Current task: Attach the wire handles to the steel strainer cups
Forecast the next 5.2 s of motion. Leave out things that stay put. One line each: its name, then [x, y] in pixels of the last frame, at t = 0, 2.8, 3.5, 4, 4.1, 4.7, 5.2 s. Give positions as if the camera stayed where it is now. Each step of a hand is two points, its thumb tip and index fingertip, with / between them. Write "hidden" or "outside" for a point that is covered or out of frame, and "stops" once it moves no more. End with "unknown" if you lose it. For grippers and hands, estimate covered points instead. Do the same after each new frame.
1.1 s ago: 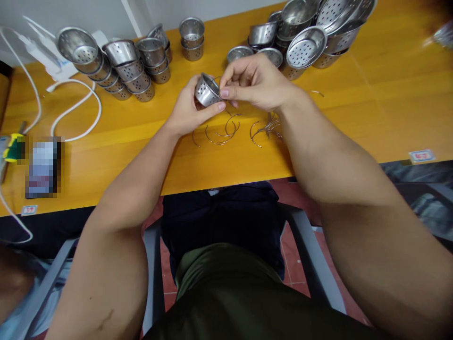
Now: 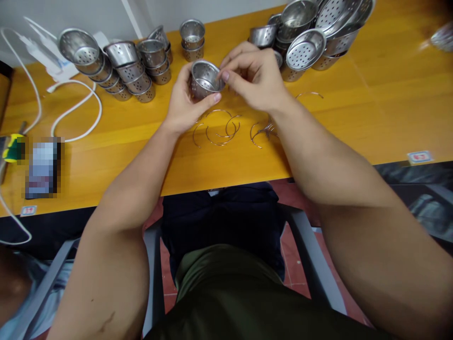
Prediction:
perforated steel strainer cup: [205, 79] [273, 47] stops
perforated steel strainer cup: [192, 34] [193, 39] [219, 67] [219, 86] [219, 87] [224, 91] [224, 91]
perforated steel strainer cup: [193, 52] [193, 59] [194, 82] [189, 73] stops
curved wire handle: hidden hidden hidden hidden hidden [265, 105] [249, 108]
left hand: [217, 103]/[207, 67] [198, 90]/[183, 71] [199, 106]/[184, 63] [200, 98]/[177, 57] [202, 99]/[178, 57] [202, 100]/[183, 59] [201, 103]/[178, 60]
right hand: [219, 75]/[220, 84] [194, 68]/[200, 56] [225, 88]/[233, 78] [222, 103]/[231, 96] [222, 105]/[231, 98] [273, 110]/[279, 107] [251, 114]/[257, 110]

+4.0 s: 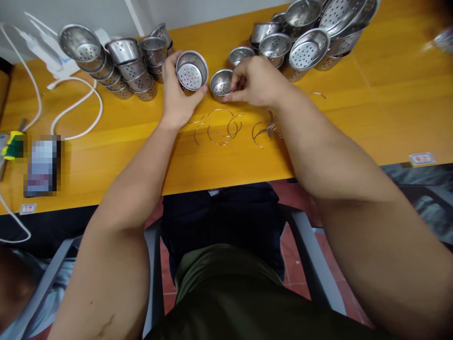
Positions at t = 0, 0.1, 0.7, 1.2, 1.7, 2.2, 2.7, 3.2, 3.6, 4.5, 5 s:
perforated steel strainer cup: [191, 72] [191, 73] [193, 74] [194, 74] [201, 74] [205, 75] [205, 77] [207, 76] [211, 74] [217, 83] [218, 84]
curved wire handle: hidden hidden [267, 105] [251, 108] [247, 86] [244, 61] [232, 56] [229, 67] [242, 45] [225, 66] [226, 66]
left hand: [202, 97]/[180, 55] [203, 98]/[181, 55] [203, 99]/[185, 58] [203, 102]/[180, 58] [203, 115]/[187, 57] [210, 112]/[193, 59] [180, 117]/[195, 56] [212, 114]/[202, 55] [209, 108]/[204, 61] [223, 101]/[214, 73] [225, 108]/[215, 75]
right hand: [224, 103]/[233, 96] [224, 104]/[233, 97] [275, 110]/[281, 107] [253, 114]/[259, 110] [252, 80]/[249, 78] [236, 61]/[243, 54] [223, 60]/[236, 55] [216, 74]/[227, 66] [228, 50]/[240, 48] [214, 75]/[228, 71] [219, 68]/[228, 72]

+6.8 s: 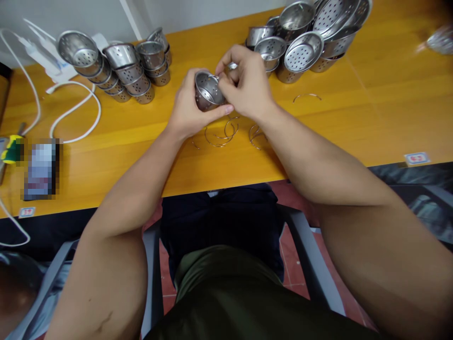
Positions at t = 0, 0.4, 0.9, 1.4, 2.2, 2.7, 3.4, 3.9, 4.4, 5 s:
perforated steel strainer cup: [221, 94] [221, 94] [221, 94] [221, 94] [221, 94] [221, 94] [215, 95] [204, 91] [211, 85] [206, 83]
perforated steel strainer cup: [208, 91] [203, 89] [199, 88] [200, 87] [193, 80] [234, 31] [237, 49] stops
curved wire handle: [214, 85] [214, 86] [205, 94] [205, 96] [197, 85] hidden hidden hidden hidden hidden
curved wire handle: hidden hidden hidden hidden hidden hidden hidden [246, 113] [240, 114] [229, 63]
left hand: [231, 112]/[211, 79] [221, 102]/[208, 79] [214, 109]/[204, 74] [213, 111]/[203, 74] [206, 100]/[190, 66] [205, 100]/[186, 62] [212, 112]/[206, 102] [211, 104]/[197, 97] [222, 107]/[204, 60] [218, 104]/[204, 68]
right hand: [204, 88]/[216, 78] [210, 98]/[214, 82] [202, 101]/[213, 92] [205, 106]/[213, 97] [206, 96]/[204, 86] [237, 62]/[231, 52] [248, 61]/[243, 53] [251, 112]/[246, 105] [240, 116]/[244, 100] [225, 86]/[226, 80]

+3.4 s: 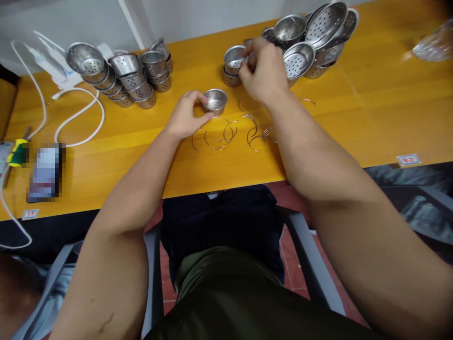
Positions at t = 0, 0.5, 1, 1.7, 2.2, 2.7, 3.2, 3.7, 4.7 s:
perforated steel strainer cup: [214, 101] [205, 96] [212, 92] [206, 90] [199, 93] [202, 93] [209, 99] [211, 101] [203, 99]
curved wire handle: hidden [245, 117] [239, 119] [228, 71] [228, 68] [223, 76] [216, 84] [211, 98] [207, 104]
left hand: [212, 116]/[206, 107] [211, 109]/[198, 102] [222, 111]/[205, 68] [218, 109]/[204, 75] [217, 106]/[205, 78] [219, 106]/[201, 79] [222, 113]/[208, 87] [229, 116]/[212, 89] [215, 111]/[207, 87]
right hand: [246, 69]/[241, 61] [249, 116]/[245, 110] [239, 120]/[243, 105] [224, 92]/[225, 86] [231, 65]/[223, 72] unknown

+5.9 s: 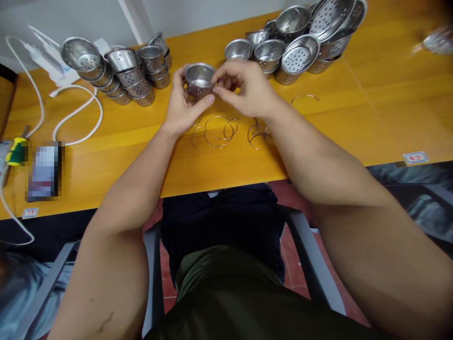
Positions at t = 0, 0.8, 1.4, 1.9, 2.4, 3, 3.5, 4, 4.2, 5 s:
perforated steel strainer cup: [199, 81] [268, 43] [266, 42] [266, 41] [273, 37] stops
perforated steel strainer cup: [122, 59] [122, 59] [129, 60] [127, 53] [189, 56] [207, 83] [227, 72] [225, 88] stops
perforated steel strainer cup: [130, 76] [130, 76] [133, 73] [135, 71] [195, 81] [198, 100] [193, 81] [197, 85] stops
curved wire handle: hidden [211, 118] [211, 118] [211, 118] [211, 118] [211, 118] [211, 118] [211, 118] [211, 118] [223, 126]
left hand: [206, 108]/[194, 69] [194, 82]/[177, 64] [195, 70]/[174, 50] [136, 87]/[132, 68] [202, 87]/[191, 79] [213, 112]/[201, 63] [206, 100]/[197, 55] [212, 101]/[200, 65] [214, 100]/[200, 68] [207, 103]/[196, 67]
right hand: [217, 90]/[212, 86] [268, 53]/[266, 42] [263, 48]/[259, 53] [265, 48]/[261, 54] [231, 81]/[220, 43] [203, 112]/[203, 95] [223, 96]/[237, 88] [226, 106]/[233, 100] [226, 99]/[231, 91] [227, 129]/[228, 121]

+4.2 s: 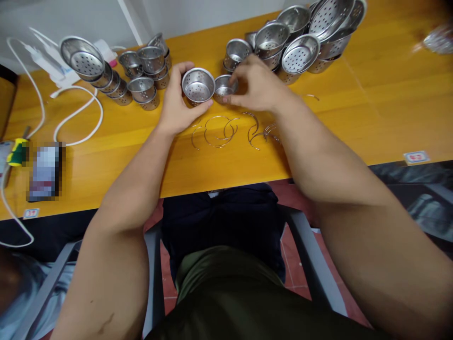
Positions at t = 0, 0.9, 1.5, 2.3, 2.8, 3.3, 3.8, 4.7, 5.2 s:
perforated steel strainer cup: [198, 87] [197, 85] [190, 82] [204, 84] [206, 90] [206, 91] [206, 91] [205, 96] [200, 96]
curved wire handle: [211, 118] [223, 126] [233, 96] [223, 56] [218, 67] [219, 68] [218, 71] [210, 93] [211, 97]
left hand: [214, 101]/[200, 68] [207, 103]/[196, 68] [210, 101]/[190, 65] [211, 110]/[198, 69] [222, 110]/[205, 77] [219, 115]/[204, 77] [217, 120]/[203, 78] [222, 114]/[208, 81] [216, 113]/[208, 84]
right hand: [226, 99]/[231, 91] [227, 129]/[228, 121] [231, 99]/[235, 102] [219, 63]/[225, 63] [213, 79]/[216, 73] [220, 79]/[215, 76] [214, 80]/[214, 76] [196, 108]/[193, 92] [214, 108]/[212, 99]

